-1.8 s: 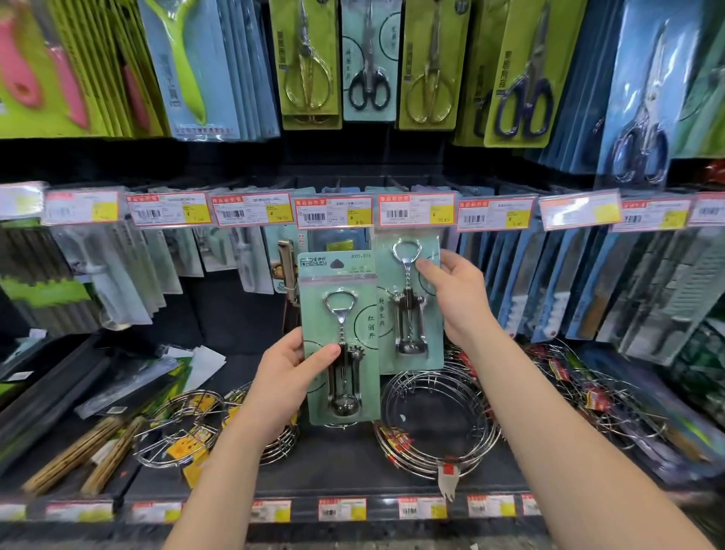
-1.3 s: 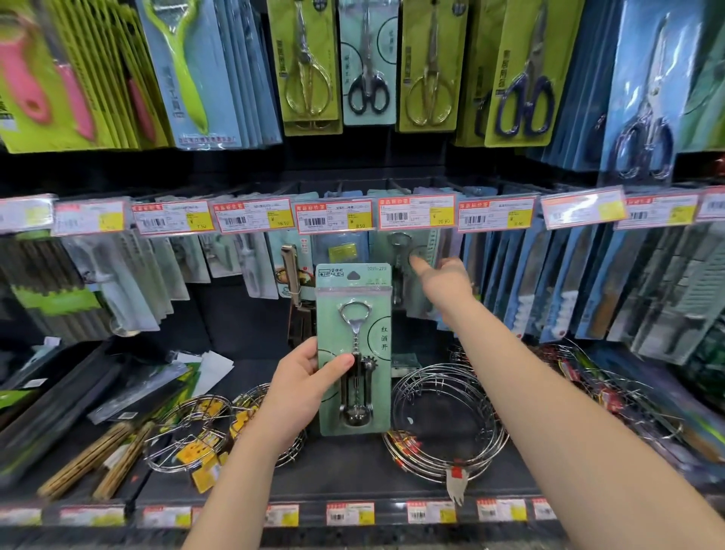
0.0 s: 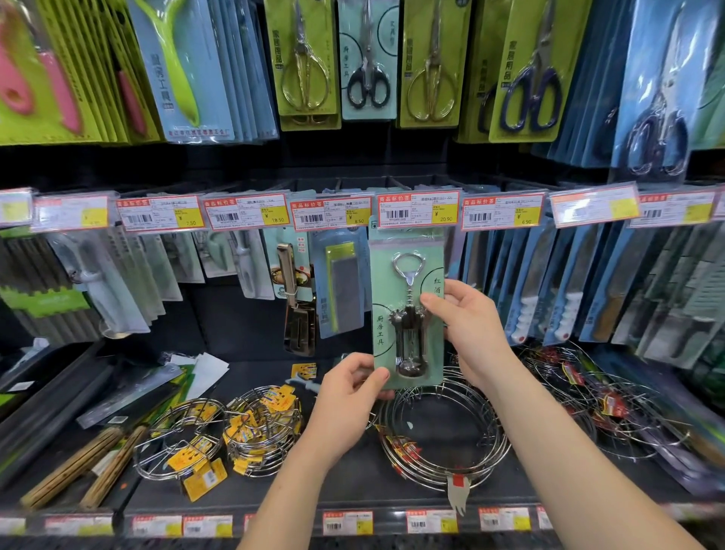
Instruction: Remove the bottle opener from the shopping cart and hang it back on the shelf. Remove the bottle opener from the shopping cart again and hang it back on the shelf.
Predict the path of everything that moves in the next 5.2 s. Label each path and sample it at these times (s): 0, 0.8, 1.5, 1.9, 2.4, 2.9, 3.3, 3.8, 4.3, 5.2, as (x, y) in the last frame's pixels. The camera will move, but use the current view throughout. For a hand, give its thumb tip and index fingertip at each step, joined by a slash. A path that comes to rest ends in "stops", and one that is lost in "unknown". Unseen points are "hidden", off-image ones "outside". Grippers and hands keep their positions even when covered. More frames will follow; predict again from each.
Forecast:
winged corkscrew bottle opener on green card: (408, 312) (410, 303) (397, 265) (397, 265) hidden hidden hidden hidden hidden hidden
left hand: (381, 372)/(387, 370) (379, 359)/(387, 353) (384, 360)/(382, 331) (410, 349)/(406, 320) outside unknown
right hand: (424, 299)/(418, 288) (418, 281)/(430, 268) (428, 286)/(438, 277) (448, 320)/(445, 302) outside unknown

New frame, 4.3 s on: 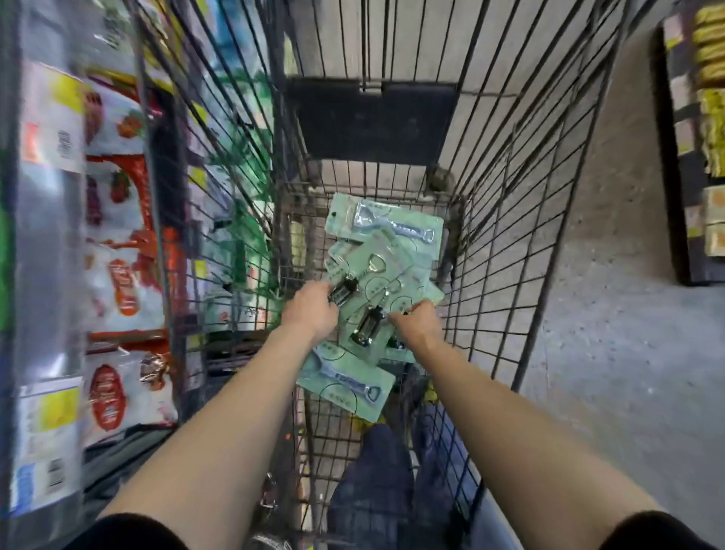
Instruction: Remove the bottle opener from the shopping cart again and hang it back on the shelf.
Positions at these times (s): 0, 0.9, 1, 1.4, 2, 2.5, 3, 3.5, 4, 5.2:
winged corkscrew bottle opener on green card: (376, 314) (393, 310) (389, 322) (378, 379) outside outside outside outside outside outside
winged corkscrew bottle opener on green card: (361, 273) (342, 287) (330, 299) (305, 361) outside outside outside outside outside outside
left hand: (334, 304)/(333, 281) (348, 307)/(336, 296) (341, 313)/(324, 301) (313, 385)/(292, 360) outside outside outside outside outside outside
right hand: (387, 317)/(408, 316) (402, 308)/(416, 305) (399, 316)/(413, 315) (386, 375)/(401, 367) outside outside outside outside outside outside

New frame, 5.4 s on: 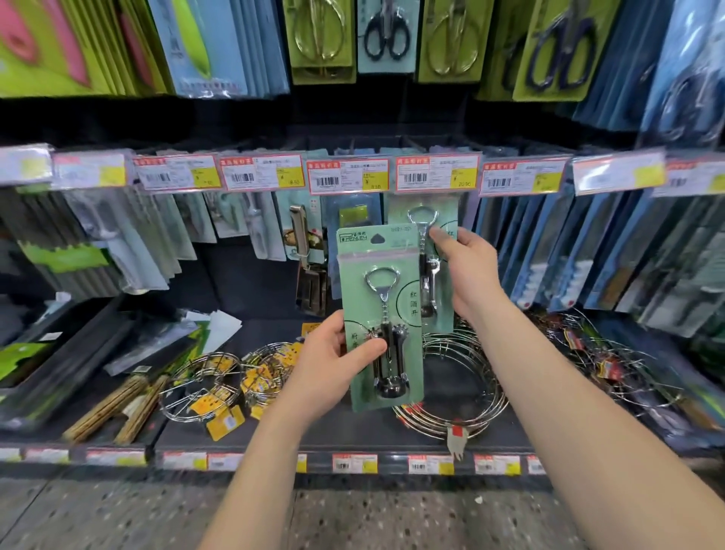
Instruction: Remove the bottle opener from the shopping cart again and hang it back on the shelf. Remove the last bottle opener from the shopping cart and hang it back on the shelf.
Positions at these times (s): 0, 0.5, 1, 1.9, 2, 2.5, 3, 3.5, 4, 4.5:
winged corkscrew bottle opener on green card: (427, 259) (424, 230) hidden hidden hidden hidden hidden hidden hidden hidden
winged corkscrew bottle opener on green card: (382, 316) (384, 316) (421, 290) (422, 272) (422, 270) (416, 246) (413, 242) (413, 242) hidden hidden
left hand: (381, 343)/(377, 317) (382, 339)/(378, 313) (403, 329)/(391, 314) (392, 332)/(387, 303) (392, 332)/(389, 300) (396, 327)/(379, 289) (394, 339)/(390, 307) (537, 281)/(508, 256) unknown
right hand: (430, 231)/(433, 228) (429, 233)/(447, 227) (436, 286)/(430, 278) (430, 247)/(437, 240) (429, 247)/(437, 240) (425, 228)/(443, 220) (423, 252)/(437, 247) (581, 292)/(577, 290) unknown

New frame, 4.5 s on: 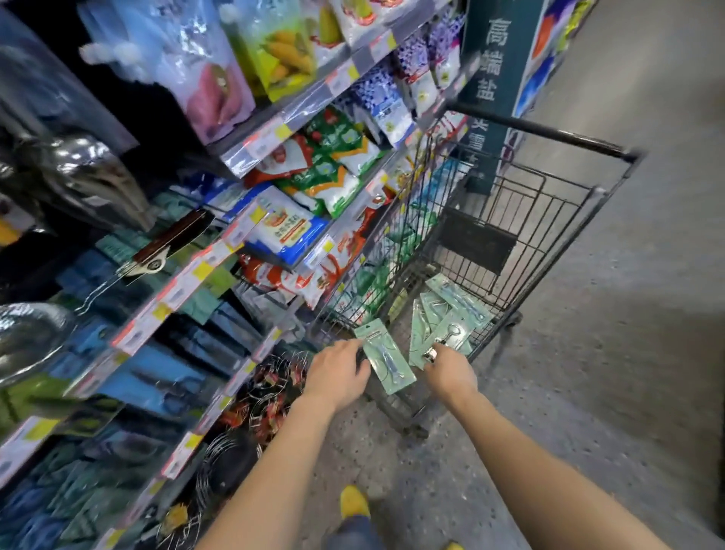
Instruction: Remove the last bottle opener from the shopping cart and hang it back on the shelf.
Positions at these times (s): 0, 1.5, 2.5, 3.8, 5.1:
winged corkscrew bottle opener on green card: (443, 339) (428, 333) (414, 307) outside (149, 545)
left hand: (369, 358)/(362, 341) (392, 330)/(397, 326) (398, 313)/(397, 304) outside outside
right hand: (434, 363)/(435, 342) (423, 323)/(448, 335) (416, 299)/(424, 315) outside (146, 532)/(137, 531)

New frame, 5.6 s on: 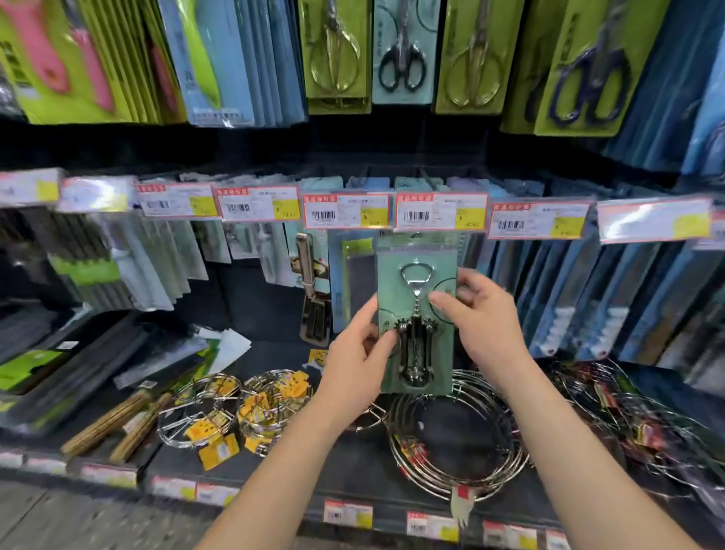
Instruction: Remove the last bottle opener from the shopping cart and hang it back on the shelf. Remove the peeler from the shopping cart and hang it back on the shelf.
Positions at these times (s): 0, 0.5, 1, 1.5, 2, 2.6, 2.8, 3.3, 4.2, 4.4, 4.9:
winged corkscrew bottle opener on green card: (416, 315) (420, 310) (428, 311) (430, 307) (423, 286) hidden hidden hidden hidden hidden hidden
left hand: (396, 327)/(391, 283) (398, 321)/(401, 302) (404, 318)/(409, 300) (405, 315)/(407, 285) (401, 335)/(400, 303) outside unknown
right hand: (432, 294)/(434, 273) (433, 285)/(440, 265) (442, 283)/(444, 259) (440, 276)/(453, 259) (434, 271)/(451, 278) outside unknown

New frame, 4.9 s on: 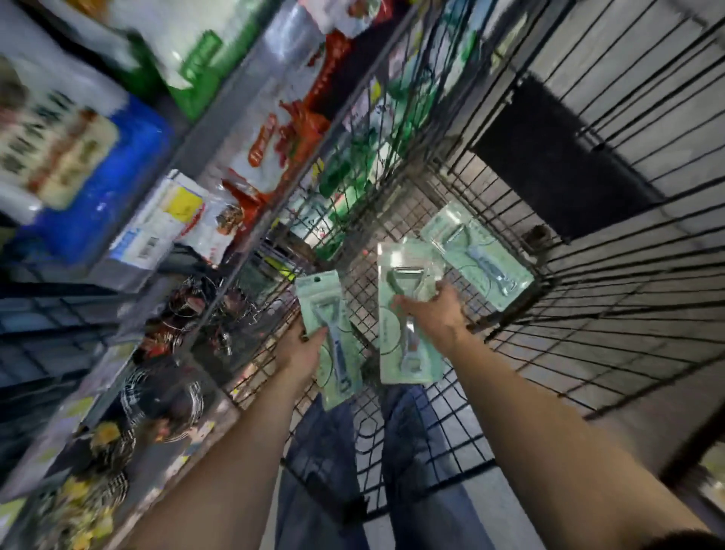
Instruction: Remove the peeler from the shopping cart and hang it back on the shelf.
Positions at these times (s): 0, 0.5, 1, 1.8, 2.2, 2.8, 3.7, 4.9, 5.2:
peeler on green card: (331, 339) (208, 458) outside hidden outside outside outside outside outside
peeler on green card: (410, 314) (316, 404) outside outside outside outside outside outside outside
left hand: (330, 326)/(324, 325) (179, 459)/(185, 443) outside unknown
right hand: (393, 297)/(425, 289) (323, 372)/(334, 341) outside unknown

